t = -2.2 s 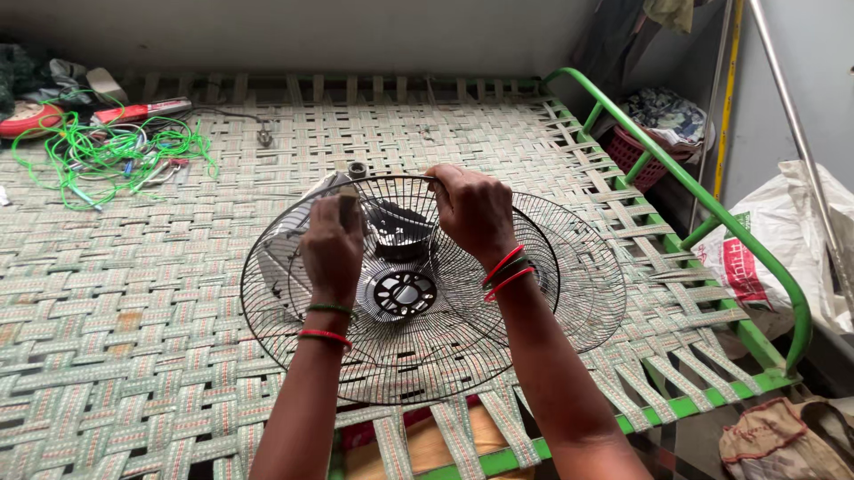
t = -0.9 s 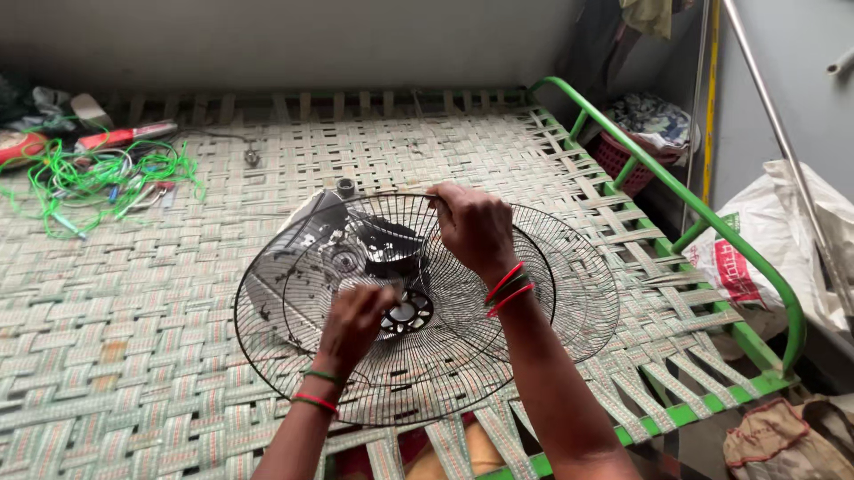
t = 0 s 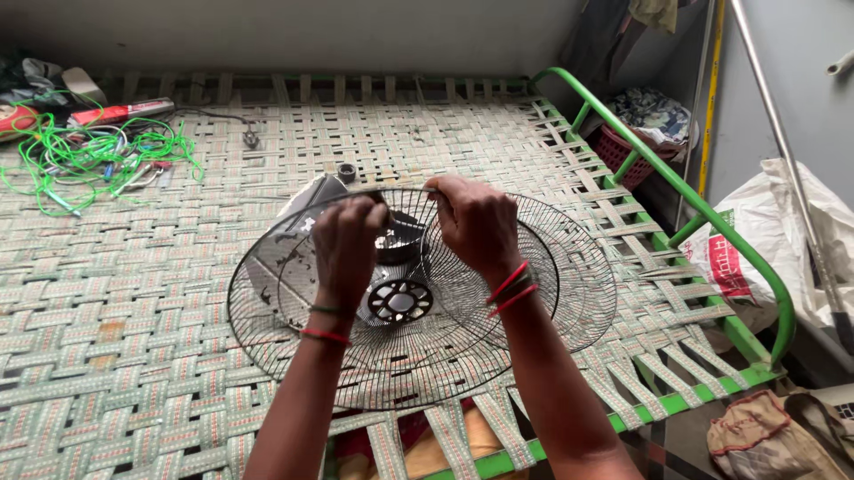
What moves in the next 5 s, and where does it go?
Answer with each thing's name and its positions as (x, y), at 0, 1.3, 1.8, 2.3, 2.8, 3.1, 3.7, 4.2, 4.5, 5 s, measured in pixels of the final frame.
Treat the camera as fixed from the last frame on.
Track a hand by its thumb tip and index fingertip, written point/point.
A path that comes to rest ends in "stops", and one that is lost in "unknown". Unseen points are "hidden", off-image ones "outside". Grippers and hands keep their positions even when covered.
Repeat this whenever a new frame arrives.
small olive-gray scrubbing pad: (370, 200) (387, 245) (400, 217) (387, 279) (357, 213) (378, 265) (378, 253) (376, 247) (357, 207) (353, 218)
left hand: (378, 222)/(383, 214) (395, 271)/(411, 247) (401, 247)/(412, 228) (386, 311)/(402, 293) (352, 231)/(362, 220) (377, 279)/(384, 274) (376, 262)/(377, 258) (375, 254)/(379, 246) (354, 217)/(352, 209) (349, 227)/(352, 222)
right hand: (433, 190)/(430, 185) (430, 194)/(427, 189) (435, 195)/(432, 189) (435, 189)/(433, 183) (443, 190)/(439, 183) (449, 187)/(446, 180) (454, 190)/(451, 181) (450, 188)/(446, 180) (442, 190)/(438, 184) (441, 193)/(436, 187)

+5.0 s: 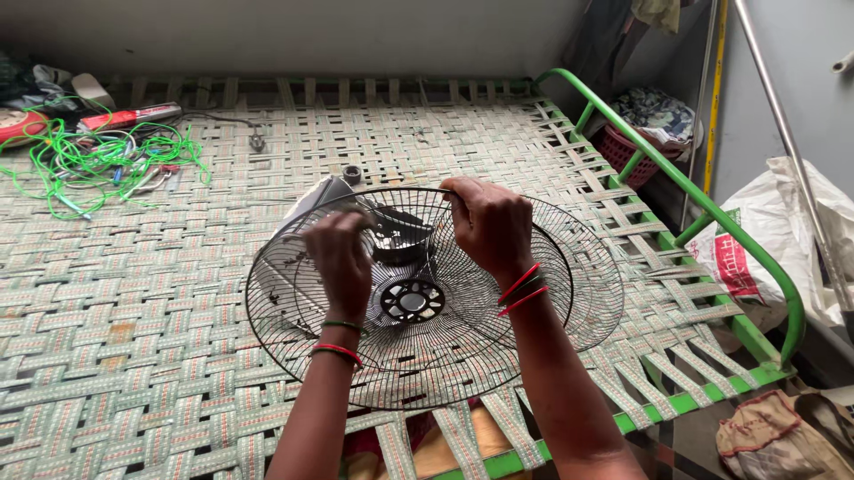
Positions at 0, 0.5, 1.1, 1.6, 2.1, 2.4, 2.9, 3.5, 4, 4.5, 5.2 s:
black wire fan guard with perforated hub: (411, 300) (415, 299) (362, 290) (354, 295) (355, 297) (357, 294) (361, 292) (360, 293) (361, 290) (365, 291) (369, 288)
small olive-gray scrubbing pad: (363, 217) (382, 266) (349, 194) (346, 217) (355, 228) (362, 222) (356, 219) (347, 216) (350, 208) (350, 202) (365, 224)
left hand: (359, 227)/(362, 222) (376, 279)/(388, 277) (341, 192)/(348, 188) (355, 237)/(356, 229) (349, 245)/(354, 233) (363, 234)/(362, 222) (356, 222)/(348, 218) (350, 230)/(348, 216) (354, 220)/(346, 220) (356, 215)/(342, 213) (367, 223)/(359, 223)
right hand: (451, 192)/(446, 186) (467, 186)/(463, 179) (473, 208)/(465, 199) (382, 186)/(375, 175) (386, 188)/(375, 181) (385, 190)/(375, 180) (388, 185)/(382, 178) (394, 186)/(386, 179) (402, 183)/(391, 177) (405, 187)/(392, 179) (408, 185)/(401, 176)

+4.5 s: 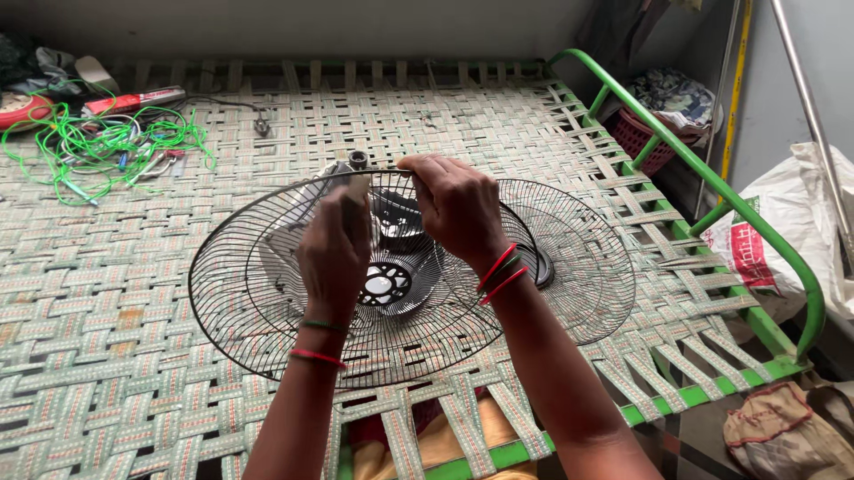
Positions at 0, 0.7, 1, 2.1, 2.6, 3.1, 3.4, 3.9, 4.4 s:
black wire fan guard with perforated hub: (372, 281) (376, 278) (377, 279) (387, 279) (392, 276) (392, 276) (389, 277) (398, 279) (392, 282)
small olive-gray scrubbing pad: (358, 188) (373, 211) (369, 181) (380, 190) (388, 206) (378, 212) (365, 192) (388, 190) (401, 199)
left hand: (363, 202)/(349, 199) (375, 210)/(366, 210) (372, 199)/(364, 190) (387, 197)/(374, 193) (386, 207)/(381, 206) (373, 219)/(373, 212) (366, 198)/(360, 197) (384, 192)/(371, 185) (382, 197)/(386, 177)
right hand: (414, 173)/(401, 165) (417, 171)/(411, 161) (416, 170)/(411, 162) (426, 174)/(423, 160) (441, 177)/(435, 156) (437, 177)/(434, 156) (428, 180)/(425, 158) (461, 174)/(457, 147) (394, 205)/(407, 191)

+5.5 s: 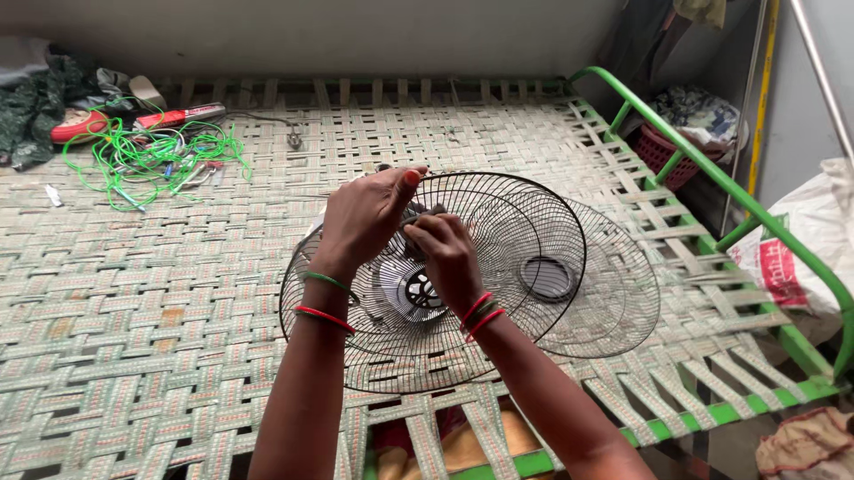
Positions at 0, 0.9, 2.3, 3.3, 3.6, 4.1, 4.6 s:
small olive-gray scrubbing pad: (415, 220) (411, 221) (413, 209) (414, 254) (412, 218) (436, 199) (457, 199)
left hand: (416, 179)/(422, 174) (409, 184)/(408, 177) (408, 190)/(406, 181) (412, 186)/(409, 178) (407, 195)/(408, 185) (400, 188)/(398, 182) (417, 185)/(402, 179)
right hand: (417, 237)/(405, 224) (411, 226)/(408, 212) (405, 205)/(411, 196) (419, 265)/(414, 253) (428, 241)/(415, 222) (453, 221)/(444, 211) (461, 216)/(455, 206)

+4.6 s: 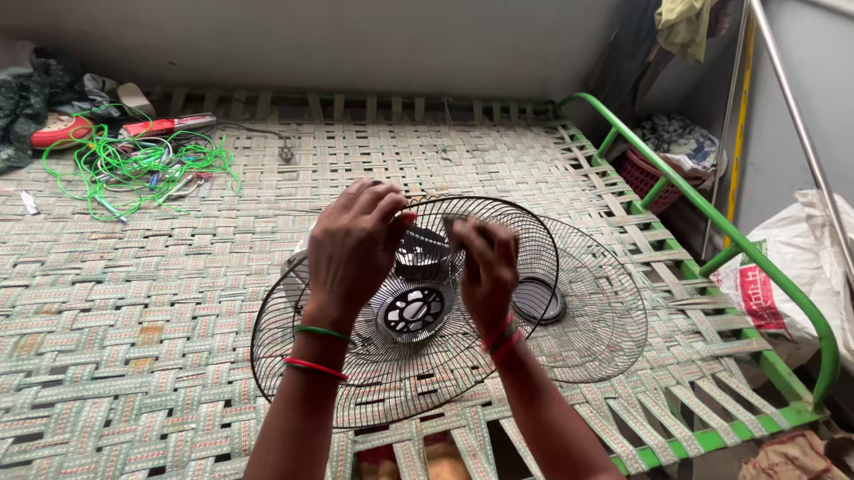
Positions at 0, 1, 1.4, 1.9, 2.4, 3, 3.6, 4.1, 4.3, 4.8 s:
black wire fan guard with perforated hub: (410, 309) (403, 311) (402, 312) (401, 312) (398, 315) (401, 312) (398, 312) (397, 313) stops
small olive-gray scrubbing pad: (454, 224) (439, 236) (432, 231) (437, 214) (419, 234) (416, 241) (440, 210) (423, 235) (448, 216) (417, 239)
left hand: (416, 212)/(400, 205) (423, 207)/(402, 218) (416, 208)/(398, 217) (418, 212)/(400, 221) (406, 206)/(390, 215) (399, 204)/(383, 212) (396, 210)/(381, 215) (397, 206)/(382, 213) (397, 209)/(380, 217) (390, 211)/(377, 219)
right hand: (456, 240)/(452, 231) (435, 251)/(439, 232) (428, 247)/(437, 228) (437, 227)/(445, 212) (422, 243)/(423, 223) (426, 262)/(424, 248) (438, 231)/(441, 217) (427, 246)/(428, 227) (443, 232)/(450, 215) (425, 249)/(422, 226)

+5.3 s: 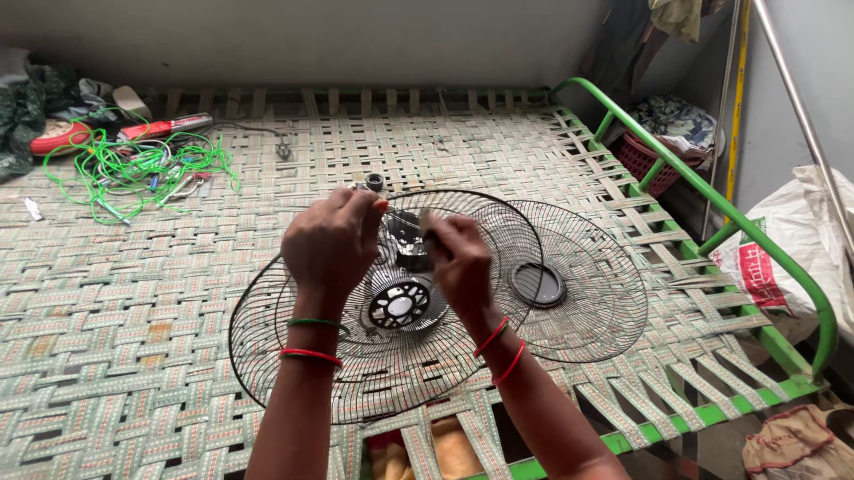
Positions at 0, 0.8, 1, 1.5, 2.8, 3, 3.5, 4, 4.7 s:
small olive-gray scrubbing pad: (427, 221) (398, 276) (431, 207) (445, 205) (395, 238) (396, 269) (418, 252) (427, 233) (419, 225)
right hand: (430, 235)/(430, 214) (412, 287)/(398, 271) (436, 234)/(431, 213) (441, 222)/(443, 208) (400, 249)/(393, 232) (399, 284)/(393, 269) (416, 266)/(416, 250) (428, 246)/(432, 228) (420, 234)/(423, 220)

